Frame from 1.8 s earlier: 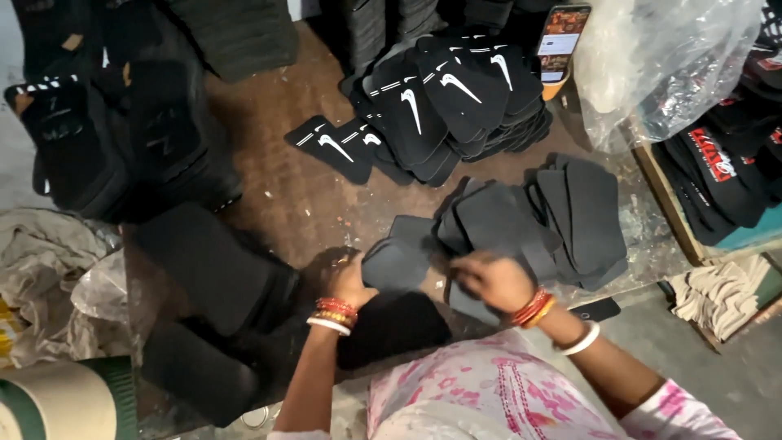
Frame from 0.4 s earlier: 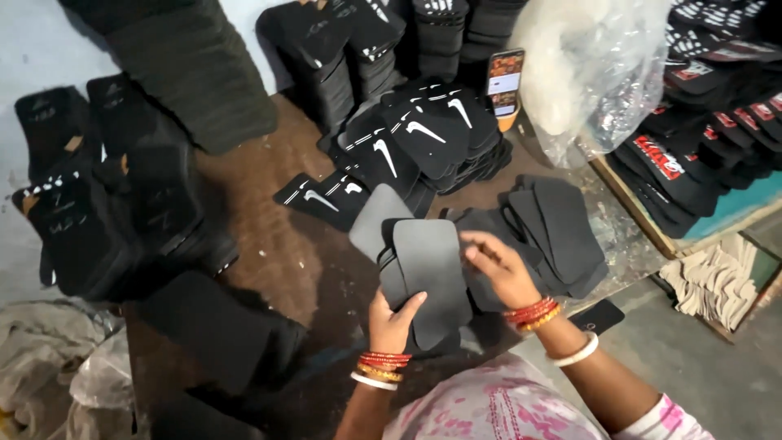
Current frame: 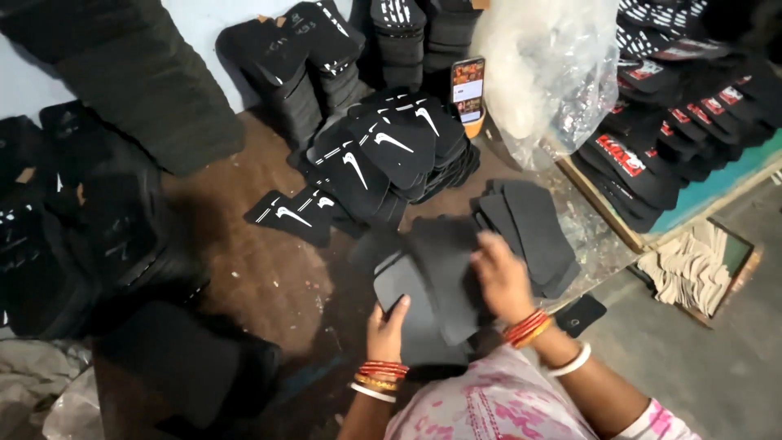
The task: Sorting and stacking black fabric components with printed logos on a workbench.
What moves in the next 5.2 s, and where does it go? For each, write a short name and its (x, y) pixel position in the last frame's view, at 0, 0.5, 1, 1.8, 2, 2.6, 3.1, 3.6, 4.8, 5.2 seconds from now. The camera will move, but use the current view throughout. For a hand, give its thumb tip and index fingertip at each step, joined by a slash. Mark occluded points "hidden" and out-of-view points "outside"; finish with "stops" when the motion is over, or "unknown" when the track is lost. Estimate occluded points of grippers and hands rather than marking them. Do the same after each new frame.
stack of plain black fabric pieces: (422, 291) (410, 266) (414, 275) (374, 284) (376, 279) (402, 267) (390, 278) (381, 262) (401, 261) (424, 280)
left hand: (410, 301)/(403, 297) (412, 278)/(404, 265) (419, 282)/(411, 275) (366, 295)/(365, 291) (381, 289)/(382, 288) (394, 269)/(395, 265) (352, 285)/(372, 282) (381, 264)/(375, 261) (392, 270)/(392, 256) (360, 271)/(364, 269)
right hand: (474, 262)/(480, 243) (468, 252)/(461, 236) (449, 280)/(455, 269) (423, 269)/(416, 234) (420, 290)/(412, 254) (453, 257)/(449, 230) (429, 277)/(427, 260) (418, 265)/(418, 243) (432, 262)/(439, 242) (441, 268)/(440, 248)

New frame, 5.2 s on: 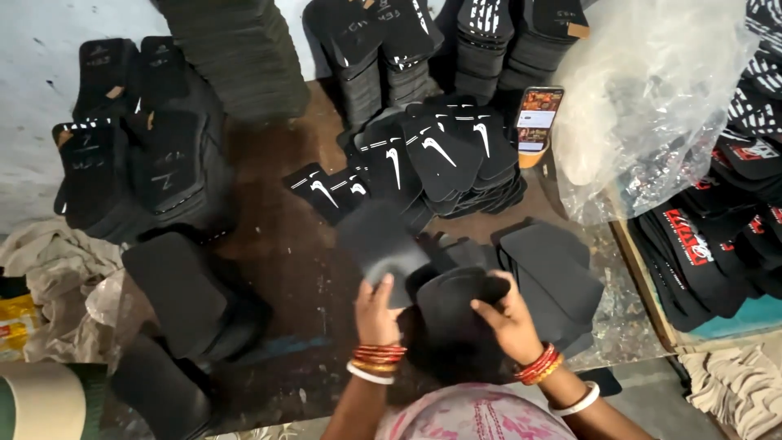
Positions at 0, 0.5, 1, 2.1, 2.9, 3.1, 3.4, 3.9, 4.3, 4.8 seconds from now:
stack of plain black fabric pieces: (455, 306) (454, 305) (477, 319) (482, 309) (432, 310) (415, 307) (418, 283) (442, 308) (185, 325) (206, 327)
left hand: (392, 280)/(397, 278) (418, 302)/(406, 283) (412, 284)/(406, 275) (482, 314)/(472, 298) (399, 320)/(405, 301) (392, 323)/(362, 281) (402, 298)/(367, 258) (439, 314)/(439, 283) (224, 339)/(192, 327) (191, 342)/(183, 348)
right hand: (474, 304)/(480, 283) (480, 297)/(482, 263) (576, 304)/(606, 264) (510, 304)/(504, 294) (464, 327)/(445, 288) (456, 320)/(459, 270) (447, 296)/(458, 264) (474, 324)/(481, 290) (438, 300)/(442, 267) (429, 303)/(428, 284)

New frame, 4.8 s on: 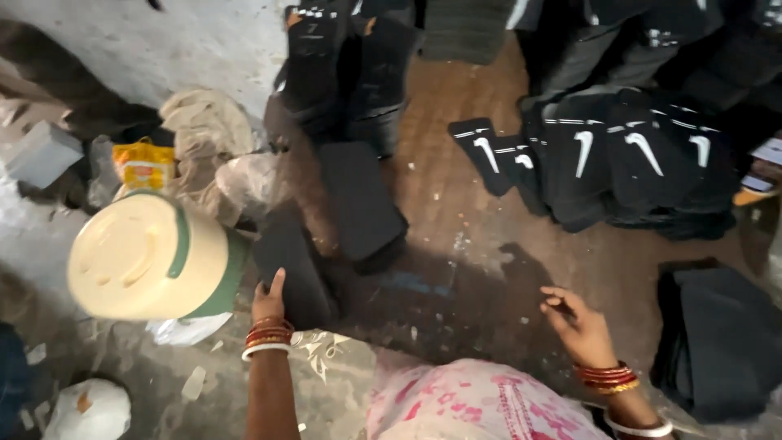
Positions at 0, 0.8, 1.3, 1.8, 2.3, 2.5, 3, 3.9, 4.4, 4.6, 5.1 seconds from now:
stack of plain black fabric pieces: (293, 269) (297, 288) (302, 309) stops
pile of plain black fabric pieces: (721, 342) (648, 313) (610, 313) (604, 312) (615, 282) (620, 287) (596, 290) (558, 307) (562, 291) (576, 287) (567, 290)
small white chalk piece: hidden hidden hidden hidden hidden hidden hidden hidden (665, 247) (646, 284) (635, 288)
left hand: (275, 280)/(262, 281) (554, 335)/(547, 313) (566, 345)/(550, 319) (557, 318)/(555, 270) (581, 305)/(552, 247) (567, 295)/(566, 246) (541, 299)/(539, 269) (523, 285)/(520, 258) (541, 286)/(510, 247) (568, 280)/(549, 242) (597, 286)/(569, 274)
right hand: (544, 310)/(546, 289) (662, 321)/(716, 324) (617, 334)/(633, 304) (636, 327)/(633, 298) (620, 315)/(643, 273) (637, 306)/(656, 260) (632, 314)/(633, 278) (686, 194)/(682, 188) (666, 250)/(675, 240) (647, 290)/(647, 275) (645, 291)/(641, 281)

